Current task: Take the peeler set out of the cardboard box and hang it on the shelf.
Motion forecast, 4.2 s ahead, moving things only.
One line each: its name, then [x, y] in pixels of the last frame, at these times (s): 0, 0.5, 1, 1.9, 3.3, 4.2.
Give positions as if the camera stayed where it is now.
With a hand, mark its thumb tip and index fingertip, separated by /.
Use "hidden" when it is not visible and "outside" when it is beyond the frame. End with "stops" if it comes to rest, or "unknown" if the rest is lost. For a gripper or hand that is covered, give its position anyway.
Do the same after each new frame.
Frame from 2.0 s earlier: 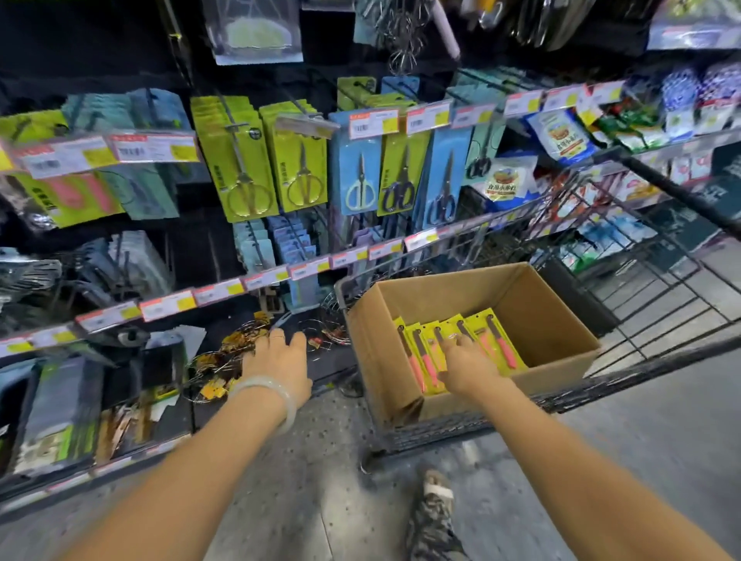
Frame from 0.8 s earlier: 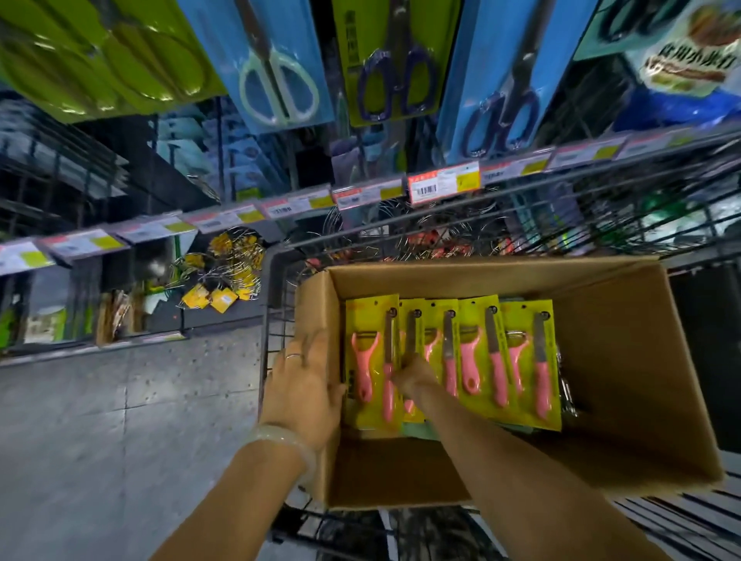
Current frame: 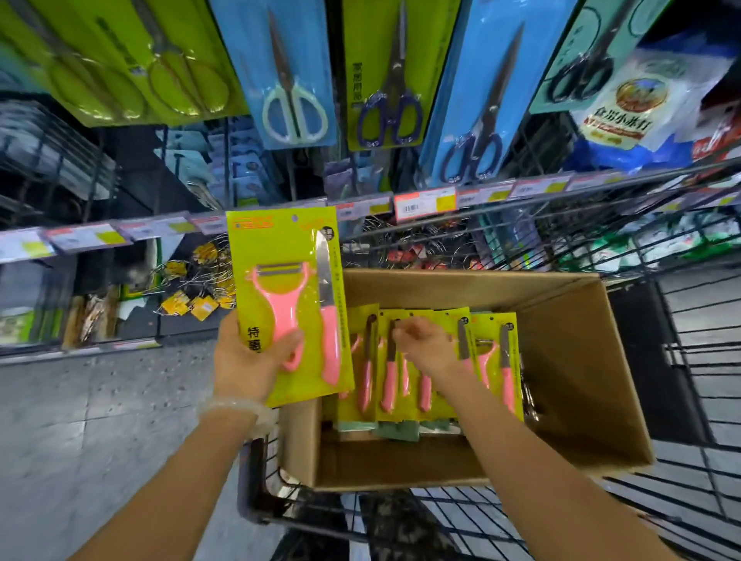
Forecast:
pink peeler and knife set on yellow-green card: [291, 303] [253, 323] [277, 326] outside hidden hidden
pink peeler and knife set on yellow-green card: [394, 364] [391, 358] [417, 364] outside hidden hidden
left hand: [303, 331]/[268, 307] [273, 347]/[239, 334] [283, 356]/[248, 332] outside unknown
right hand: [393, 330]/[391, 327] [380, 369]/[382, 360] [434, 362]/[448, 360] outside unknown

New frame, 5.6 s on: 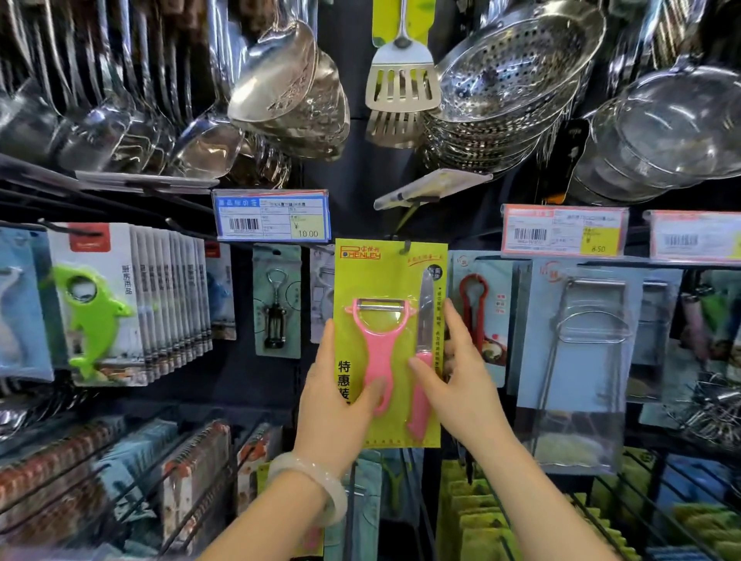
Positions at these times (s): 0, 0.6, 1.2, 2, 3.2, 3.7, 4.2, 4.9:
pink peeler and knife set on yellow-green card: [389, 344] [393, 326] [401, 373] stops
left hand: [384, 376]/[333, 312] [374, 429]/[344, 362] outside unknown
right hand: [408, 355]/[447, 290] [405, 421]/[419, 361] outside unknown

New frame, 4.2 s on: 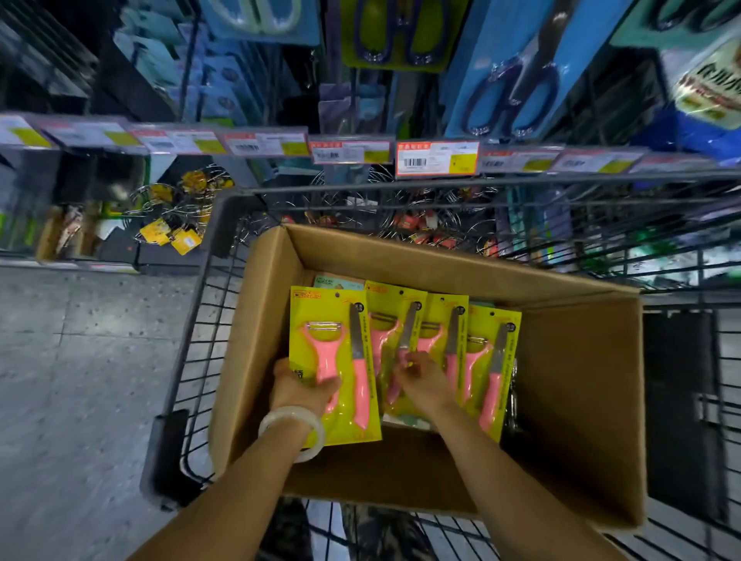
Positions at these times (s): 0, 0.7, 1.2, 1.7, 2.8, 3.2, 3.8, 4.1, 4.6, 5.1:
pink peeler and knife set on yellow-green card: [335, 364] [336, 378] [333, 358] outside hidden hidden hidden hidden hidden hidden
pink peeler and knife set on yellow-green card: [395, 347] [412, 367] [436, 390] outside hidden hidden hidden hidden hidden hidden
left hand: [339, 380]/[303, 366] [339, 393]/[308, 369] [327, 397]/[289, 352] outside unknown
right hand: [390, 365]/[399, 360] [431, 394]/[450, 357] [439, 398]/[444, 388] outside unknown

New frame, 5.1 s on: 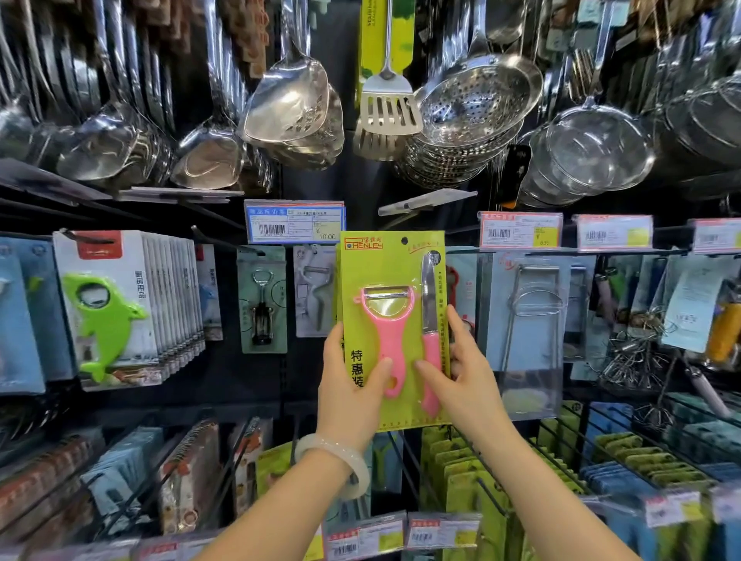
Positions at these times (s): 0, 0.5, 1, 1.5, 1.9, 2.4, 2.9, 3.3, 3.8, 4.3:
pink peeler and knife set on yellow-green card: [395, 330] [398, 327] [382, 325] [377, 303] stops
left hand: [390, 358]/[348, 316] [395, 354]/[354, 315] [373, 359]/[354, 304] [371, 420]/[350, 385] [438, 523]/[429, 464] outside outside outside outside outside
right hand: [417, 360]/[448, 300] [420, 354]/[447, 298] [394, 350]/[426, 300] [415, 412]/[428, 359] outside/[570, 534] outside outside outside outside outside

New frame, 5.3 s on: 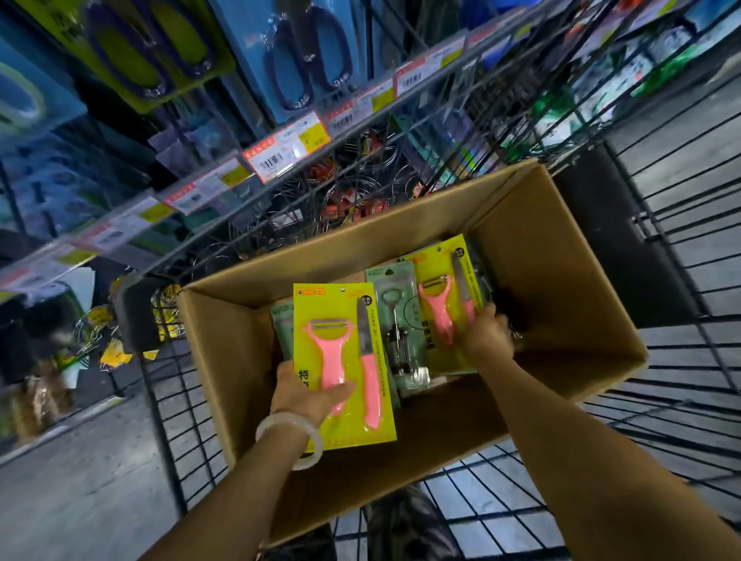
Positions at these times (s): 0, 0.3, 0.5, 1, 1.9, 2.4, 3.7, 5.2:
pink peeler and knife set on yellow-green card: [343, 364] [341, 374] [351, 374] [151, 407] hidden hidden hidden hidden
pink peeler and knife set on yellow-green card: [448, 305] [464, 309] [467, 309] [273, 421] hidden hidden hidden hidden
left hand: [353, 385]/[301, 360] [353, 391]/[300, 369] [372, 398]/[315, 370] [166, 496]/[91, 444] unknown
right hand: [467, 333]/[491, 304] [476, 333]/[499, 314] [485, 335]/[502, 317] [322, 448]/[341, 405] unknown

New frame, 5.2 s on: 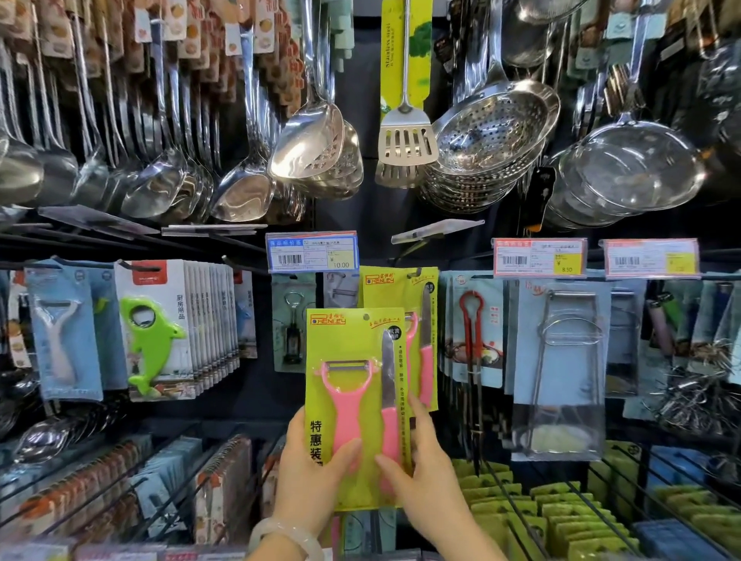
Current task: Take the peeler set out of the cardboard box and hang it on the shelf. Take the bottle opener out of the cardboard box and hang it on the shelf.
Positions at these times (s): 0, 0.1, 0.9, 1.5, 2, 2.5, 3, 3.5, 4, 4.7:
pink peeler and knife set on yellow-green card: [357, 407] [366, 403] [418, 361] [414, 359] [394, 349] [394, 349] hidden hidden hidden hidden
left hand: [364, 445]/[331, 402] [372, 441]/[338, 398] [409, 395]/[394, 363] [410, 411]/[370, 352] [404, 458]/[362, 394] outside outside outside outside outside
right hand: [372, 451]/[407, 381] [384, 453]/[417, 384] [440, 405]/[475, 342] [433, 405]/[462, 346] [432, 451]/[449, 394] outside outside unknown

